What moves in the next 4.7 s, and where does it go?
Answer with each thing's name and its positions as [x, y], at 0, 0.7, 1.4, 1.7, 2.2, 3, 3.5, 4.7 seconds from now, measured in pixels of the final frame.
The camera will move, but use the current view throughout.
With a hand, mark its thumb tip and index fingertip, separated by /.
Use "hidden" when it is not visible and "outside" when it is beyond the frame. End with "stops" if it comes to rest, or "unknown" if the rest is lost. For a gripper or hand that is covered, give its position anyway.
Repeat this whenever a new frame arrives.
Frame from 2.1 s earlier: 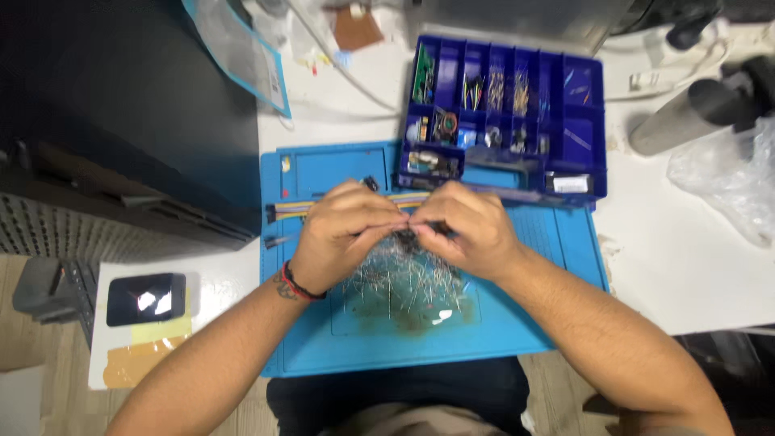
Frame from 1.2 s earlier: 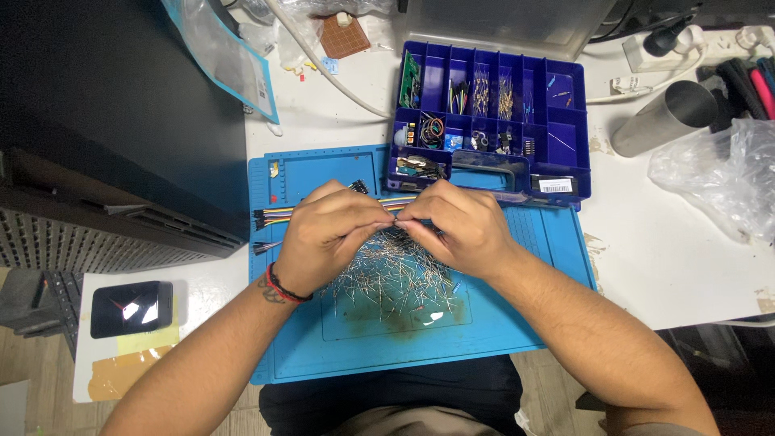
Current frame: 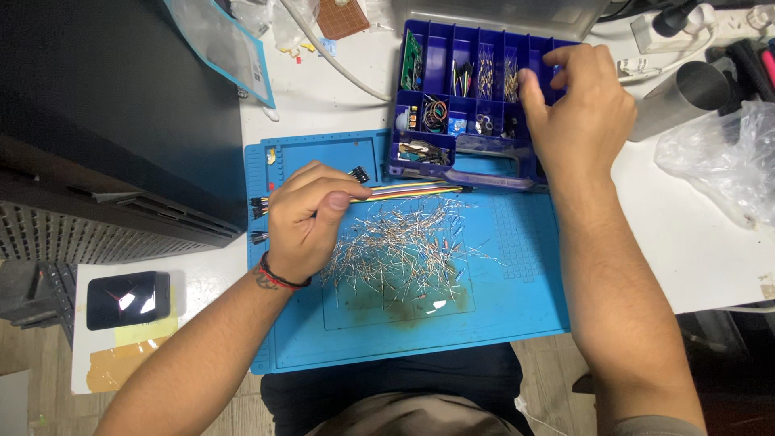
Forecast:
left hand: [343, 191]/[367, 195] [380, 238]/[390, 225] [391, 229]/[386, 226] [391, 227]/[386, 225] [395, 229]/[392, 213] [396, 220]/[403, 215] [397, 219]/[407, 220] [400, 227]/[405, 228]
right hand: [529, 74]/[549, 66] [433, 185]/[431, 182] [411, 226]/[411, 207] [407, 226]/[408, 219] [412, 210]/[416, 215] [412, 213]/[412, 216] [408, 221]/[413, 222] [415, 221]/[414, 221]

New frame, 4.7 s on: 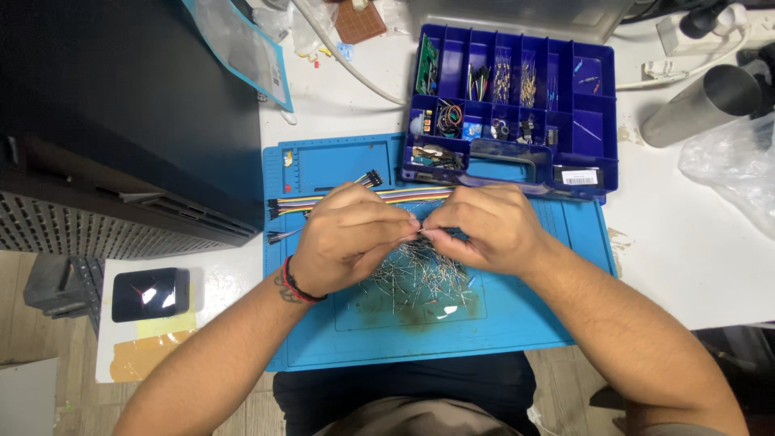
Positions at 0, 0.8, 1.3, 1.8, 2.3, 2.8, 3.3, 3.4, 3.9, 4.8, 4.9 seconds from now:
small blue resistor: [420, 230] [417, 218] [415, 219] [417, 222] [415, 223] [416, 219] [411, 216] [411, 213] [412, 208] hidden hidden
left hand: [411, 232]/[416, 233] [407, 223]/[409, 214] [407, 220]/[410, 221] [405, 221]/[408, 223] [404, 221]/[406, 223] [406, 219]/[407, 217] [402, 215]/[410, 215] [399, 213]/[408, 212] [401, 209]/[403, 200] [396, 207]/[396, 203] [396, 210]/[396, 210]
right hand: [426, 226]/[425, 226] [426, 213]/[429, 215] [428, 216]/[431, 219] [427, 217]/[430, 219] [424, 217]/[424, 222] [422, 213]/[425, 215] [418, 210]/[413, 214] [420, 205]/[414, 210] [422, 203]/[422, 205] [548, 79]/[564, 57] [543, 82]/[573, 38]

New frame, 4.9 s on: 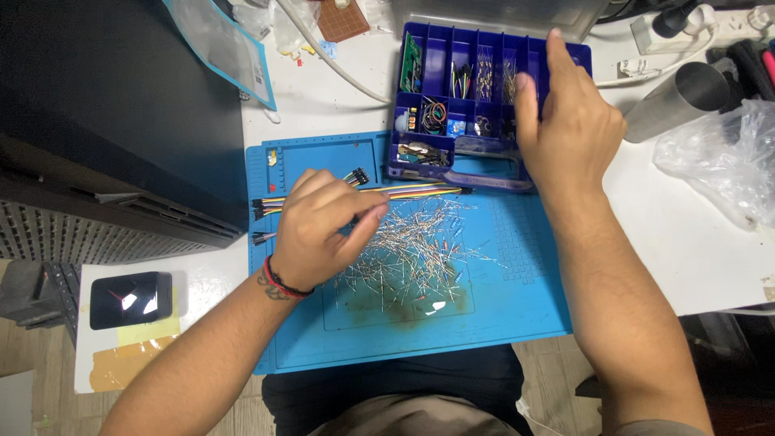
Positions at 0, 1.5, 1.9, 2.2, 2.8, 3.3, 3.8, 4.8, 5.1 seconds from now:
left hand: [383, 207]/[383, 207] [393, 218]/[399, 213] [395, 220]/[397, 216] [394, 220]/[396, 215] [391, 217]/[398, 213] [380, 208]/[383, 205] [385, 208]/[389, 203] [392, 218]/[392, 214] [392, 217]/[393, 213]
right hand: [523, 80]/[551, 37] [407, 215]/[407, 207] [411, 211]/[408, 213] [409, 210]/[406, 213] [411, 201]/[409, 203] [427, 180]/[426, 185] [410, 203]/[411, 200] [411, 206]/[410, 208] [408, 207]/[410, 210]

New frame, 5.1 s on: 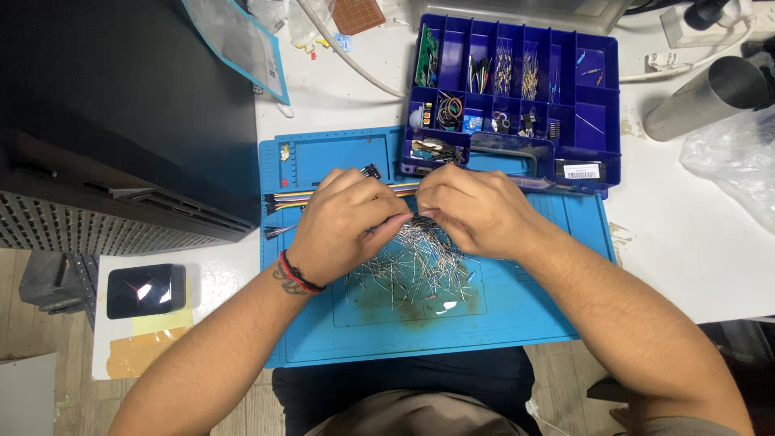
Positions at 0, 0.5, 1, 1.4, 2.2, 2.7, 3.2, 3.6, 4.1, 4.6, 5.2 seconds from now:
small blue resistor: [414, 212] [413, 200] [414, 209] [471, 175] hidden hidden hidden hidden hidden hidden hidden
left hand: [405, 214]/[406, 210] [400, 207]/[403, 200] [404, 211]/[408, 208] [400, 203]/[405, 181] [413, 246]/[417, 220] [406, 235]/[401, 230] [405, 213]/[408, 208] [408, 212]/[406, 202] [410, 213]/[413, 206] stops
right hand: [422, 204]/[424, 207] [429, 199]/[427, 192] [422, 204]/[421, 205] [481, 140]/[485, 148] [526, 86]/[523, 90] [464, 146]/[467, 148] [419, 218]/[424, 200] [417, 212]/[419, 209] stops

